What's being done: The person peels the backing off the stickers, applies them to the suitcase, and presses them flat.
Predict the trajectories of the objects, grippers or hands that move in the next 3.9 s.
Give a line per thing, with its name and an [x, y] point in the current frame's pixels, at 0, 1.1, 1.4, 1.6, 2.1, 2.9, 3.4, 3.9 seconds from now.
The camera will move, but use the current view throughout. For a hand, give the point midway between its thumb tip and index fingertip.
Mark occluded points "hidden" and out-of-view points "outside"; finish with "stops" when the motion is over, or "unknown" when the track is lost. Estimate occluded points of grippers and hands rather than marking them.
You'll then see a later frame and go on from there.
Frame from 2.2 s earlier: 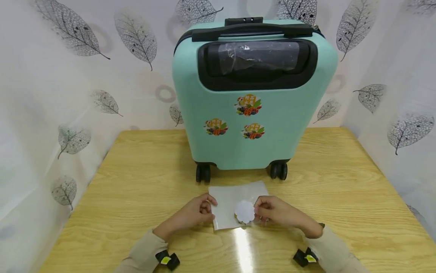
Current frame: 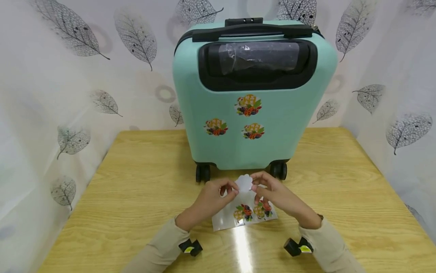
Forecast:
colorful floral sticker: [245, 184] [237, 176] [234, 168] [232, 159] [228, 153] stops
left hand: [238, 192] [227, 179] [223, 173] [220, 167] [217, 161] stops
right hand: [250, 183] [245, 180] [242, 170] [240, 164] [237, 157] stops

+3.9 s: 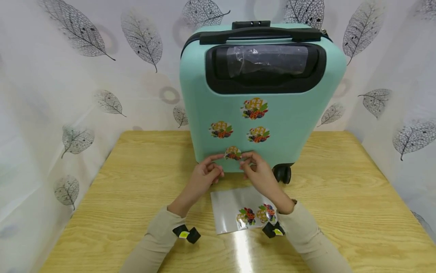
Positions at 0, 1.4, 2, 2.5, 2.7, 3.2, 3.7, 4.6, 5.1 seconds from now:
left hand: [223, 162] [222, 164] [229, 159] [228, 163] [228, 167] [229, 162] [229, 156] [229, 167] [230, 157]

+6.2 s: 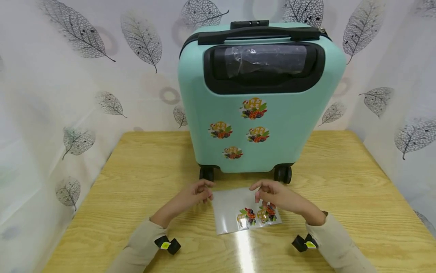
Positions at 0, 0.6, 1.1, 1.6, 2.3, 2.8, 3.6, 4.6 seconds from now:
left hand: [213, 189] [222, 213] [226, 215] [234, 217] [237, 216] stops
right hand: [253, 192] [250, 216] [248, 217] [245, 218] [242, 222] stops

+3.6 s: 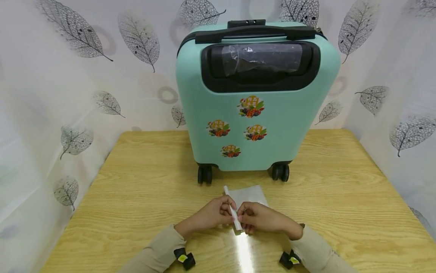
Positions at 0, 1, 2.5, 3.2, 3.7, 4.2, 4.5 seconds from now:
colorful floral sticker: hidden [239, 217] [248, 212] [254, 209] [257, 204] [255, 200] [253, 192]
left hand: [235, 216] [236, 215] [231, 213] [228, 212] [228, 212] [236, 204] [245, 203]
right hand: [238, 220] [237, 218] [252, 212] [262, 208] [268, 204] [263, 196] [261, 188]

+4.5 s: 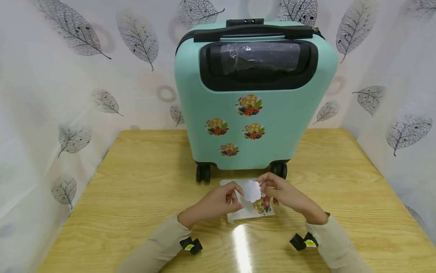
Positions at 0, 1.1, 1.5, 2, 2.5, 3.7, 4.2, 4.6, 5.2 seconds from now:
colorful floral sticker: [251, 190] [248, 185] [247, 184] [245, 180] [246, 180] [255, 161] [254, 158] stops
left hand: [243, 201] [243, 195] [237, 187] [235, 182] [235, 183] [243, 168] stops
right hand: [259, 186] [255, 182] [255, 182] [253, 187] [254, 187] [263, 167] [262, 163] stops

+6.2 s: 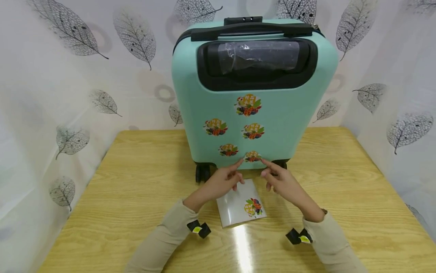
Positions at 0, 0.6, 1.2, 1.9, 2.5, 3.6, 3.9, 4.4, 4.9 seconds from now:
left hand: [242, 166] [248, 162] [246, 162] [248, 169] [249, 159] [249, 170] [242, 177] [229, 197] [233, 202]
right hand: [262, 166] [256, 164] [256, 162] [256, 169] [261, 157] [256, 169] [259, 180] [258, 200] [251, 207]

